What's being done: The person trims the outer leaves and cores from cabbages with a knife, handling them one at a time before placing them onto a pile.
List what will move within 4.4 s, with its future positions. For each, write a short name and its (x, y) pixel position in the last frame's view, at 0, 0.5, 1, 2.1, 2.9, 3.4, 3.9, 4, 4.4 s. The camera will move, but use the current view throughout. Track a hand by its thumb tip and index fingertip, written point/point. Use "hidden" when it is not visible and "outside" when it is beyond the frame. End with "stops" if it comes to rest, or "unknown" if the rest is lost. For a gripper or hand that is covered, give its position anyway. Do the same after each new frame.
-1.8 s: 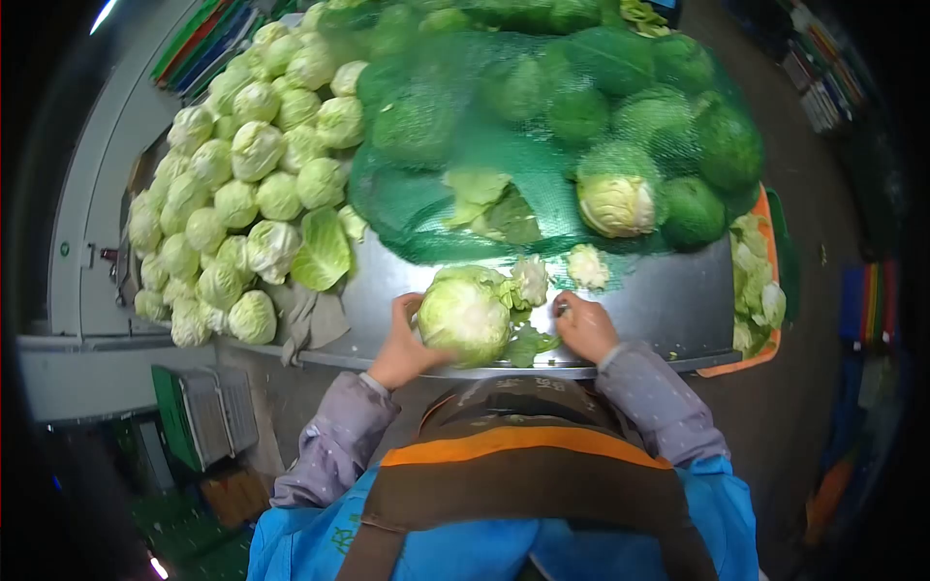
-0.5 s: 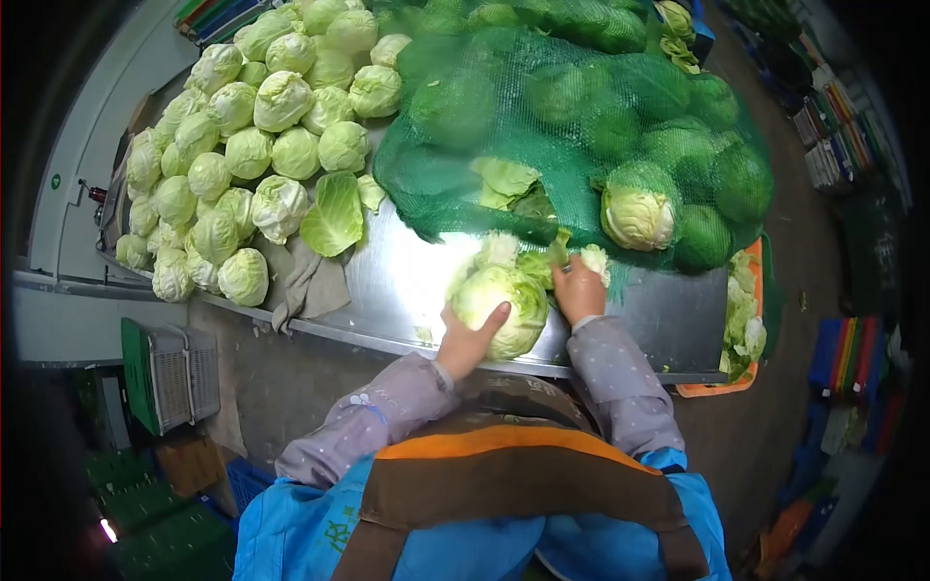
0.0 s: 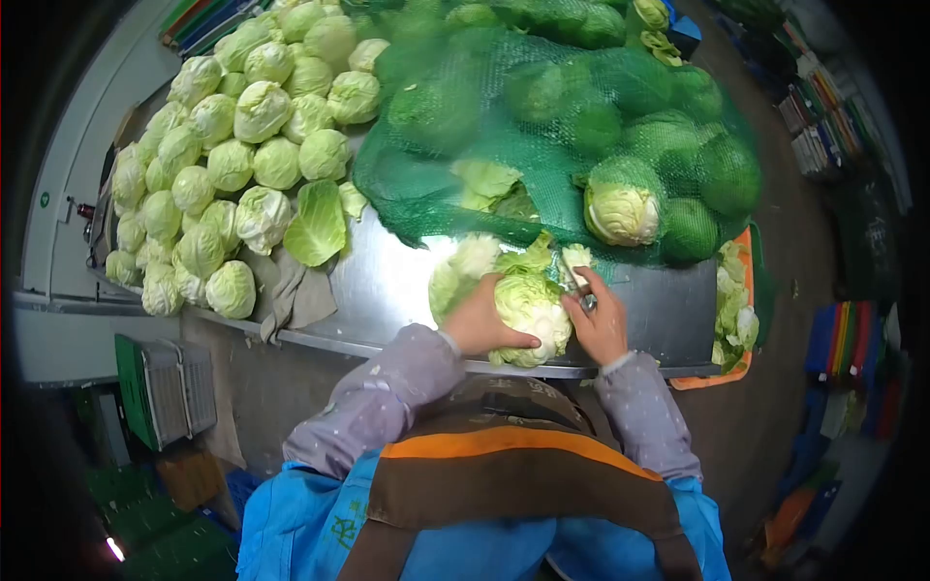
pale green cabbage: (529, 315) (530, 314) (524, 316) (540, 317) (512, 331) (535, 315) (537, 317) (536, 317) (523, 319)
curved knife: (577, 283) (580, 284) (579, 295) (550, 263) (547, 273) (548, 318) (583, 285) (578, 308) (581, 287)
left hand: (535, 345)/(501, 280) (544, 340)/(498, 284) (535, 340)/(479, 304) (548, 359)/(514, 274) (502, 340)/(490, 252) (543, 339)/(510, 272) (540, 344)/(504, 277) (540, 347)/(509, 279) (516, 351)/(507, 266)
right hand: (567, 297)/(580, 267) (570, 301)/(577, 288) (552, 319)/(571, 287) (572, 289)/(572, 282) (536, 333)/(531, 285) (567, 339)/(581, 306) (577, 313)/(572, 306) (580, 312)/(583, 298) (570, 302)/(581, 297)

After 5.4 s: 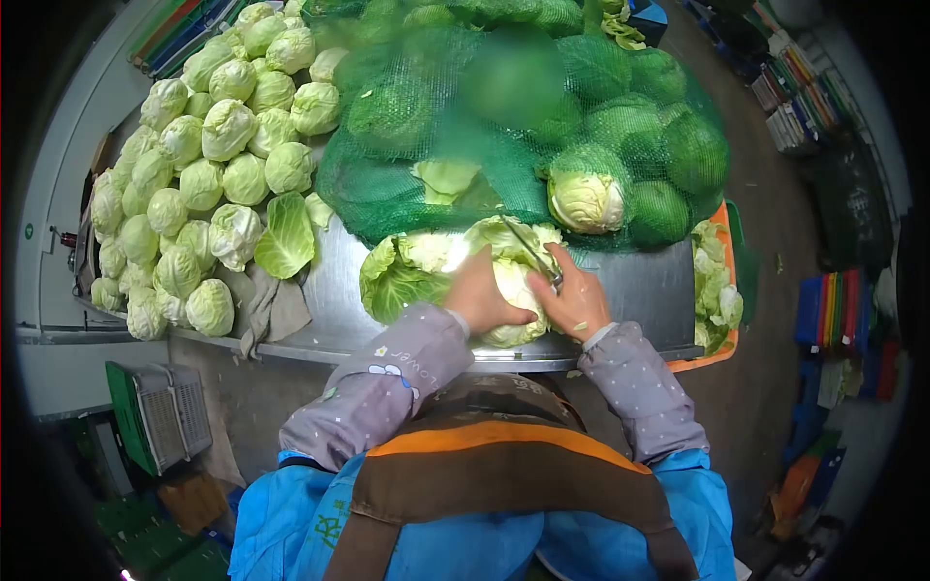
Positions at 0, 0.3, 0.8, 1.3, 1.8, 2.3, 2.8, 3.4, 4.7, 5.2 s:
pale green cabbage: (511, 302) (500, 323) (491, 303) (499, 293) (503, 289) (467, 298) (463, 290) (469, 296) (337, 274) (461, 317)
curved knife: (536, 257) (509, 235) (515, 258) (523, 286) (542, 253) (533, 248) (536, 315) (496, 268) hidden (497, 259)
left hand: (535, 320)/(489, 247) (503, 356)/(470, 270) (496, 317)/(456, 307) (510, 331)/(481, 243) (517, 322)/(469, 237) (458, 340)/(448, 245) (475, 331)/(434, 254) (473, 336)/(445, 258) (279, 277)/(329, 247) (472, 322)/(447, 254)
right hand: (542, 269)/(555, 243) (520, 264)/(528, 252) (505, 328)/(531, 271) (534, 314)/(548, 272) (540, 276)/(542, 269) (522, 273)/(537, 266) (531, 335)/(543, 310) (482, 291)/(493, 246) (472, 295)/(479, 257) (496, 290)/(465, 282)

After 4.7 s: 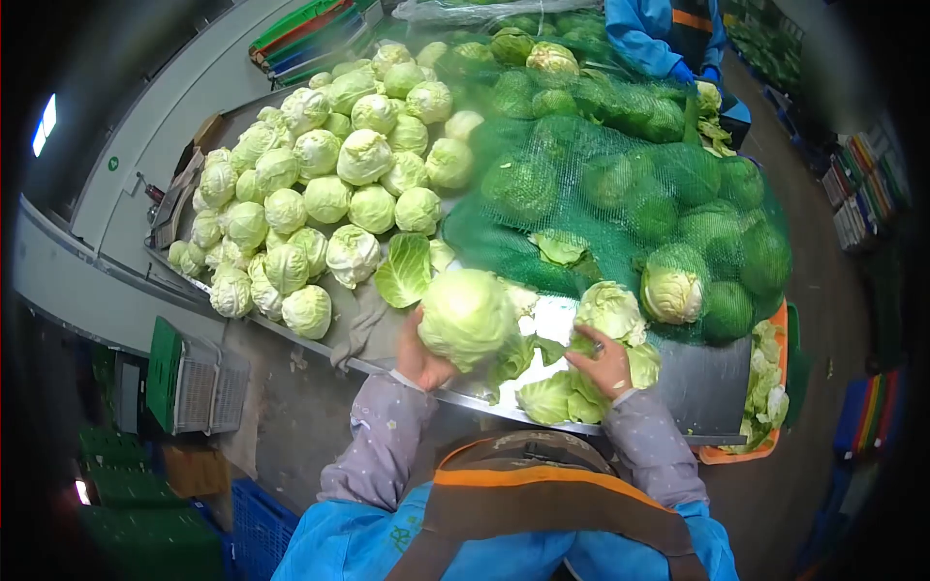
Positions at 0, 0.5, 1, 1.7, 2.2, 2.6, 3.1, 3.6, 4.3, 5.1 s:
pale green cabbage: (466, 315) (562, 371) (587, 350) (602, 336) (614, 349) (610, 367) (589, 354) (382, 305) (261, 244) (255, 245)
curved knife: hidden (596, 332) (635, 333) (697, 334) (670, 318) (683, 330) (671, 326) (541, 318) (515, 308) (549, 397)
loose green outer leaves: (509, 353) (509, 353) (509, 353) (509, 353) (509, 353) (509, 353) (509, 353) (509, 353) (509, 353) (528, 339)
left hand: (417, 303)/(461, 291) (578, 376)/(572, 318) (569, 360)/(596, 333) (571, 301)/(600, 303) (555, 375)/(565, 340) (600, 388)/(627, 354) (581, 367)/(568, 340) (326, 315)/(374, 291) (247, 250)/(231, 251) (460, 291)/(455, 264)
right hand: (567, 358)/(578, 328) (592, 357)/(565, 347) (632, 346)/(594, 337) (669, 348)/(655, 325) (668, 354)/(623, 331) (659, 375)/(632, 330) (614, 378)/(630, 332) (497, 381)/(487, 353) (495, 350)/(496, 351) (575, 400)/(552, 370)

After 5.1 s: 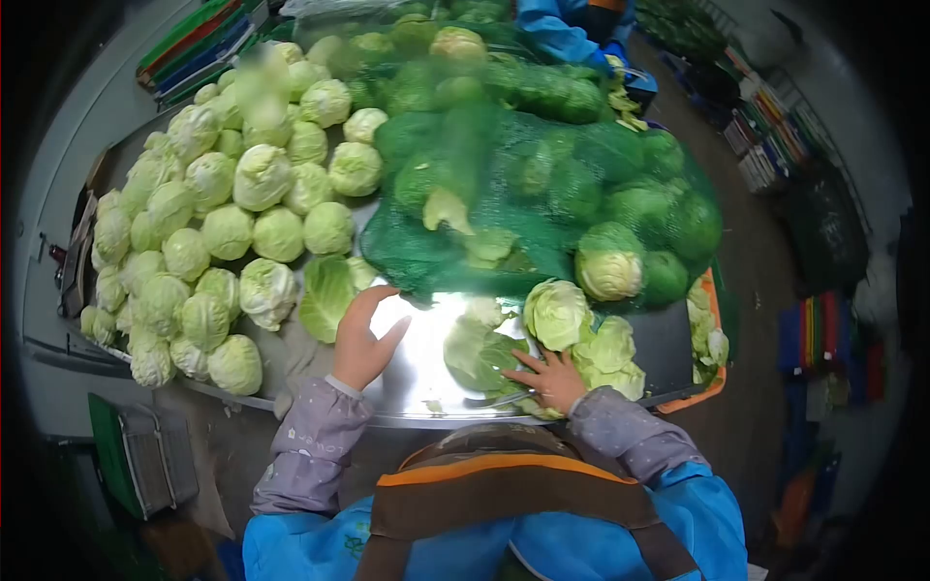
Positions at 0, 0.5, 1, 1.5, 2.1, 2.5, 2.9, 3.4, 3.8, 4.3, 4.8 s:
green cabbage with pale base: (610, 264) (610, 264) (616, 271) (558, 344) (540, 344) (546, 338) (551, 331) (497, 348) (510, 363) (554, 348) (569, 347)
curved knife: (509, 398) (593, 378) (668, 353) (602, 339) (589, 347) (576, 360) (570, 359) (560, 361) (571, 354) (580, 349) (600, 312)
loose green outer leaves: (484, 353) (708, 300) hidden hidden hidden hidden hidden hidden hidden hidden hidden
cupped pale cabbage leaves: (558, 314) (659, 331) stops
left hand: (403, 320)/(391, 291) (567, 338)/(567, 303) (622, 245)/(607, 228) (571, 351)/(524, 311) (545, 387)/(513, 311) (547, 376)/(517, 306) (553, 366)/(530, 297) (494, 392)/(460, 322) (494, 361)/(458, 339) (563, 355)/(512, 301) (587, 359)/(524, 313)
right hand: (535, 394)/(506, 371) (721, 351)/(704, 334) (654, 357)/(636, 348) (586, 366)/(584, 344) (597, 379)/(602, 358) (580, 371)/(579, 355) (575, 377)/(576, 368) (562, 372)/(566, 360) (582, 370)/(582, 354) (597, 365)/(605, 331) (596, 328)/(591, 334)

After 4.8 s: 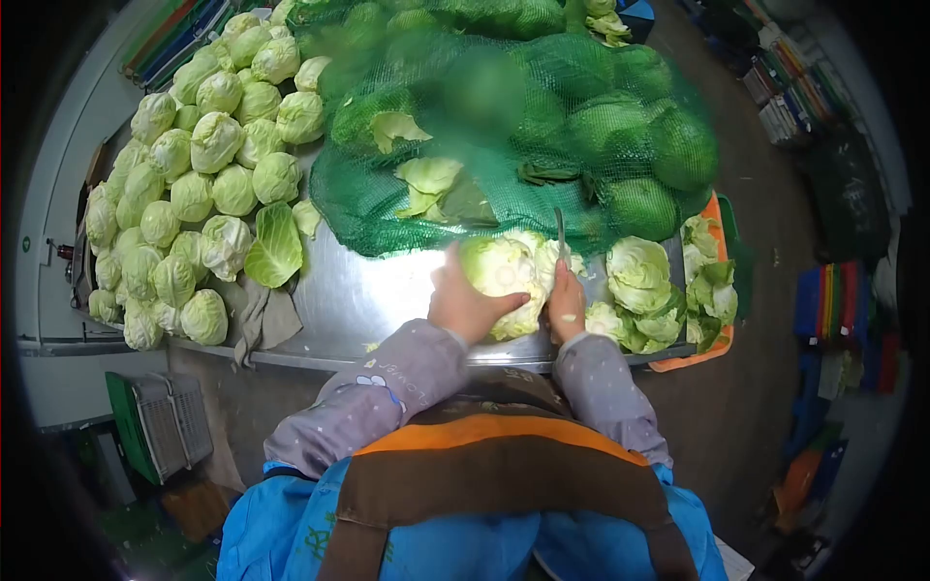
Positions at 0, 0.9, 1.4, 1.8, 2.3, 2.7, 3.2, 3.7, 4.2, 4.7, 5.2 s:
green cabbage with pale base: (500, 286) (524, 292) (515, 286) (525, 290) (530, 289) (539, 289) (530, 295) (536, 322) (533, 309) (515, 314) (482, 310)
curved knife: (561, 247) (584, 266) (600, 279) (546, 274) (562, 258) (574, 247) (570, 217) (560, 254) (547, 298) (547, 282) (547, 267)
left hand: (524, 301)/(452, 246) (539, 313)/(495, 249) (526, 311)/(474, 243) (536, 299)/(497, 242) (538, 296)/(495, 243) (556, 304)/(517, 243) (533, 317)/(497, 248) (538, 339)/(533, 257) (539, 319)/(505, 260) (509, 334)/(477, 276) (505, 374)/(476, 344)
right hand: (554, 266)/(552, 272) (559, 273)/(559, 264) (601, 286)/(609, 258) (564, 296)/(575, 259) (592, 285)/(595, 263) (580, 267)/(579, 259) (543, 252)/(556, 234) (571, 237)/(582, 215) (564, 320)/(581, 284) (536, 267)/(560, 244) (525, 310)/(550, 264)

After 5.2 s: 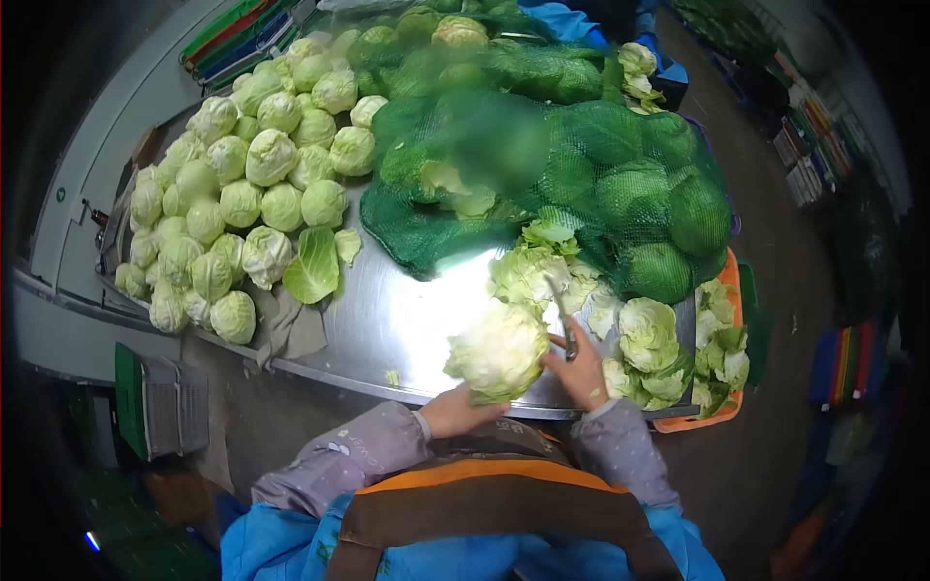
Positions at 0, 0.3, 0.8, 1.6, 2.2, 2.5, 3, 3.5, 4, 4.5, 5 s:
green cabbage with pale base: (498, 352) (514, 351) (545, 353) (514, 363) (528, 345) (534, 337) (522, 347) (526, 340) (528, 342) stops
curved knife: (562, 320) (565, 311) (568, 310) (571, 306) (574, 303) (586, 284) (579, 304) (570, 326) (580, 324) (543, 352) (559, 308)
left hand: (511, 411)/(489, 383) (514, 374)/(493, 316) (558, 372)/(522, 317) (519, 390)/(470, 329) (524, 375)/(513, 301) (540, 362)/(514, 302) (524, 376)/(493, 312) (535, 373)/(501, 311) (537, 374)/(504, 313) (539, 370)/(513, 308) (550, 364)/(514, 310)
right hand: (537, 357)/(566, 318) (535, 355)/(543, 330) (578, 333)/(578, 333) (550, 290)/(566, 271) (544, 344)/(555, 320) (559, 316)/(563, 309) (561, 297)/(577, 292) (540, 360)/(559, 331) (551, 358)/(557, 335) (556, 374)/(575, 338) (565, 333)/(582, 305)

